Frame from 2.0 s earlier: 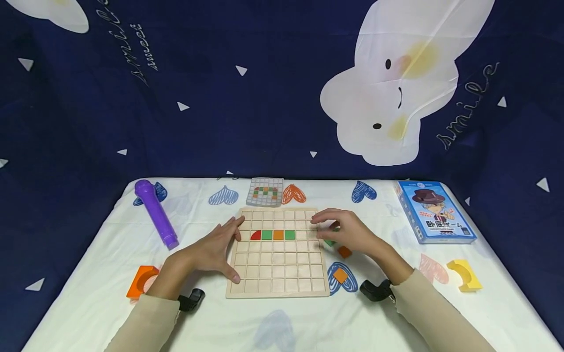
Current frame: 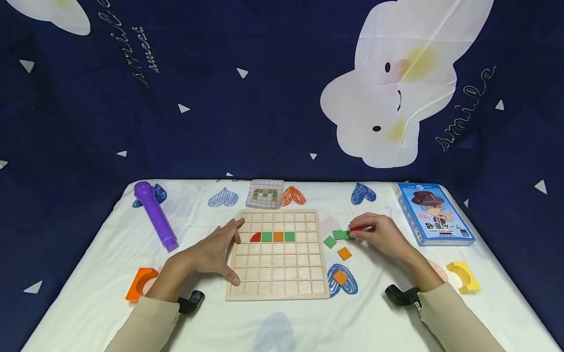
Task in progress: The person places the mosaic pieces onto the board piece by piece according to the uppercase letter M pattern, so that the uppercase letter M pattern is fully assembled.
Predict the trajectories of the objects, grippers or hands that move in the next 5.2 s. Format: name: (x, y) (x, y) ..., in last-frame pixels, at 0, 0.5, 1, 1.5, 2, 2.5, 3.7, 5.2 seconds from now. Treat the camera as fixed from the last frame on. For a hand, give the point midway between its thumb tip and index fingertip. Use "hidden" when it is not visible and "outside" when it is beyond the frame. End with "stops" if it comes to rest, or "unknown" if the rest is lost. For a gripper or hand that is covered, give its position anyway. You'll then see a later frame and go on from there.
red quarter-circle mosaic tile: (357, 229) (338, 231) (311, 232) (303, 236) stops
right hand: (345, 232) (326, 235) (303, 235) (294, 238) (292, 240) (292, 240) (298, 236) (342, 237)

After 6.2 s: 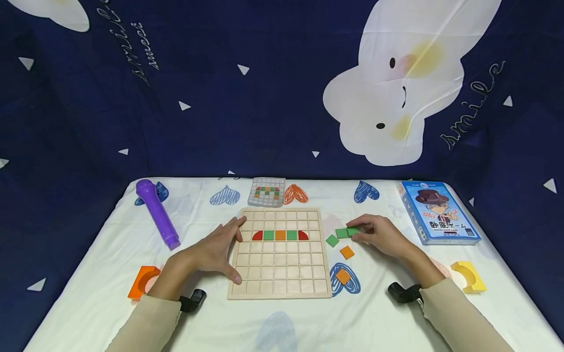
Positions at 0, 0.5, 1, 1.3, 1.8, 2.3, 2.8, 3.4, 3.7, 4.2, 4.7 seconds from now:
green square mosaic tile: (352, 232) (339, 227) (316, 234) (297, 242) (273, 246) (261, 245) (257, 247) stops
right hand: (345, 232) (333, 228) (311, 236) (292, 243) (267, 250) (254, 249) (249, 252) (249, 252) (249, 254) (250, 253) (265, 254)

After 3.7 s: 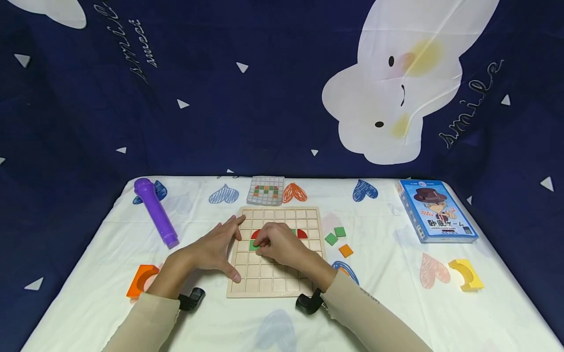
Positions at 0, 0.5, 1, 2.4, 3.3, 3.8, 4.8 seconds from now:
orange square mosaic tile: (345, 250) (345, 250) (345, 250) (345, 250) (347, 251) (346, 243) (277, 255)
right hand: (248, 252) (249, 252) (264, 253) (337, 253) (338, 254) (336, 247) (270, 258)

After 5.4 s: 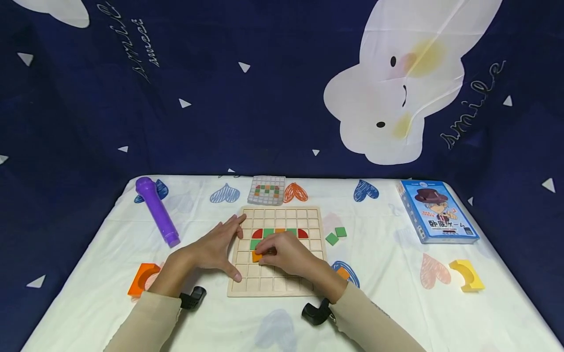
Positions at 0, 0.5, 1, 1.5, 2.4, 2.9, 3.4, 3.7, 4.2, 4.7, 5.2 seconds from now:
green square mosaic tile: (332, 239) (332, 239) (332, 239) (332, 239) (332, 239) (332, 239) (332, 239) (334, 240) (335, 241) (331, 236) (319, 235)
right hand: (250, 260) (247, 262) (247, 264) (248, 264) (293, 253) (328, 240) (324, 243) (324, 244) (325, 244) (324, 239) (311, 237)

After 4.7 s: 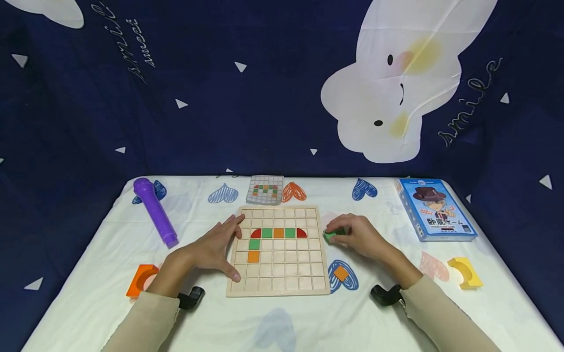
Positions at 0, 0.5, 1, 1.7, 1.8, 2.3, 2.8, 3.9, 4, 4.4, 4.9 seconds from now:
green square mosaic tile: (330, 236) (317, 234) (290, 240) (278, 244) stops
right hand: (322, 238) (310, 237) (286, 244) (271, 249) (271, 249) (272, 250) (272, 250) (311, 243) (318, 242) (335, 234) (335, 236)

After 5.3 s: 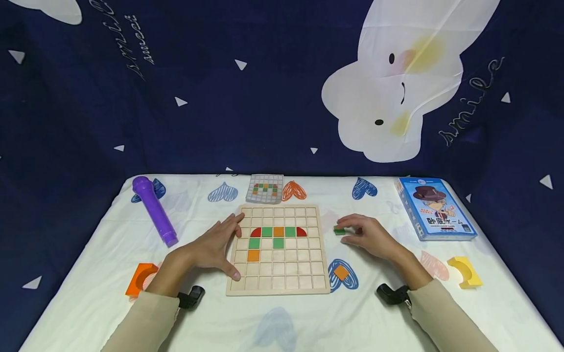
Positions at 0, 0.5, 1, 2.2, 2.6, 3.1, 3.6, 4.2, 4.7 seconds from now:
green square mosaic tile: (339, 231) (340, 233) (340, 233) (315, 239) (308, 239) (304, 242) stops
right hand: (333, 235) (332, 235) (332, 235) (308, 243) (303, 243) (299, 247) (298, 248) (298, 248) (311, 246)

